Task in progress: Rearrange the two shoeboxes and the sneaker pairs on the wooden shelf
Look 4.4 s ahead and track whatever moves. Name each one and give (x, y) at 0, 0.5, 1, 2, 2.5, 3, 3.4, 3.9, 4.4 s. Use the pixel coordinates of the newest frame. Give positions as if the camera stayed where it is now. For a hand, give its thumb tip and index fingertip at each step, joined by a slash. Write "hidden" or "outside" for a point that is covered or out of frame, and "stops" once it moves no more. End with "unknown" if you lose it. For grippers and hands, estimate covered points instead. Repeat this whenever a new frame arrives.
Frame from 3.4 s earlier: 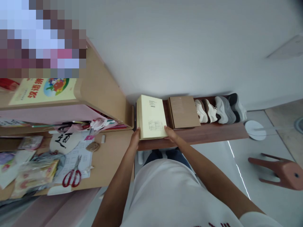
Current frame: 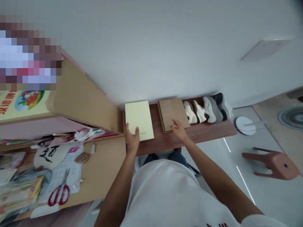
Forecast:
brown cardboard shoebox: (173, 114) (173, 114) (172, 113) (168, 111) (169, 113) (172, 113) (170, 111) (166, 113) (165, 114)
left hand: (137, 128)/(128, 123) (165, 121)/(159, 119) (161, 122)/(162, 121) (169, 122)/(163, 119) (169, 124)/(164, 122) (164, 124)/(165, 126) (163, 122)/(161, 125) (157, 124)/(157, 124) (159, 122)/(155, 123)
right hand: (169, 125)/(170, 119) (183, 119)/(184, 113) (180, 120)/(184, 113) unknown

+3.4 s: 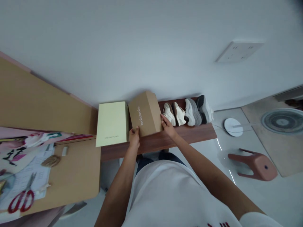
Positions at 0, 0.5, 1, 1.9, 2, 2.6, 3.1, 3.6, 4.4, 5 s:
small cream sneaker: (169, 114) (169, 114) (169, 114) (169, 114) (169, 114) (167, 115) (164, 110) (162, 112) stops
small cream sneaker: (179, 113) (179, 113) (179, 113) (179, 113) (179, 114) (177, 114) (176, 109) (173, 110) stops
left hand: (137, 126)/(137, 128) (129, 128)/(131, 128) (133, 126)/(131, 126) (169, 125)/(164, 116) (172, 125)/(166, 116) (170, 126)/(168, 123) (169, 122)/(170, 119) (167, 122)/(168, 120) (175, 120)/(176, 115) unknown
right hand: (160, 120)/(160, 114) (154, 121)/(157, 118) (154, 122)/(156, 120) (183, 117)/(183, 115) (183, 118)/(183, 116) (181, 125)/(181, 122) (179, 121)/(178, 117) (177, 121)/(174, 119) (180, 118)/(179, 117) (208, 119)/(210, 116)

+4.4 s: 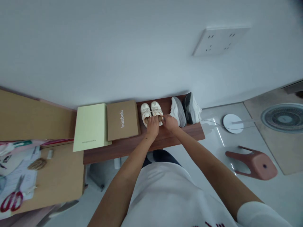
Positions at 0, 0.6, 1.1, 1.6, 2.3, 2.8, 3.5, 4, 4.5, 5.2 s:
small cream sneaker: (146, 114) (147, 115) (147, 115) (147, 115) (147, 115) (147, 115) (147, 115) (147, 115) (147, 115) (150, 119)
small cream sneaker: (157, 112) (157, 113) (157, 113) (157, 113) (157, 113) (157, 113) (157, 113) (157, 113) (157, 113) (163, 117)
right hand: (162, 120)/(162, 118) (196, 119)/(199, 116) (193, 120)/(198, 120) (192, 118)/(192, 114) (189, 119)/(189, 118) (188, 118)/(188, 116) (189, 121)/(196, 116) (199, 116)/(199, 115) (190, 124)/(193, 119) (169, 130)/(167, 131)

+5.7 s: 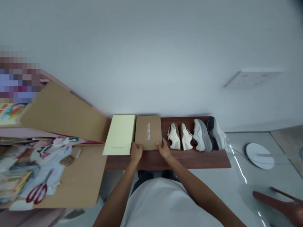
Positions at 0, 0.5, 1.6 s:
brown cardboard shoebox: (148, 132) (148, 135) (153, 140)
left hand: (139, 144)/(136, 141) (155, 166)/(154, 150) unknown
right hand: (157, 143)/(160, 139) (158, 146)/(152, 149) (124, 148)/(131, 141)

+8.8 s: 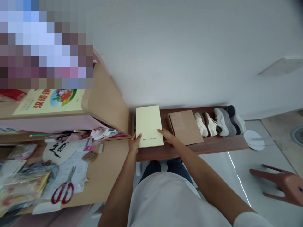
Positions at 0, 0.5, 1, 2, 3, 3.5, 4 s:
brown cardboard shoebox: (185, 127) (185, 127) (185, 127) (183, 126) (178, 119) (178, 120) (183, 119)
left hand: (141, 134)/(138, 132) (141, 134)/(138, 132) (148, 131)/(139, 127) (170, 129)/(173, 131) (175, 126)/(171, 122) (177, 128)/(170, 123) (171, 129)/(168, 130)
right hand: (157, 130)/(157, 130) (158, 129)/(157, 130) (169, 129)/(168, 124) (192, 129)/(195, 123) unknown

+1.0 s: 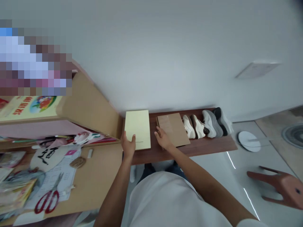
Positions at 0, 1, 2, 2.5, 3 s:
brown cardboard shoebox: (173, 130) (171, 129) (164, 122) (165, 124) (171, 122)
left hand: (135, 135)/(127, 131) (159, 132)/(162, 134) (161, 129)/(157, 126) (163, 131)/(157, 126) (160, 133)/(158, 134)
right hand: (155, 132)/(156, 127) (180, 132)/(184, 126) unknown

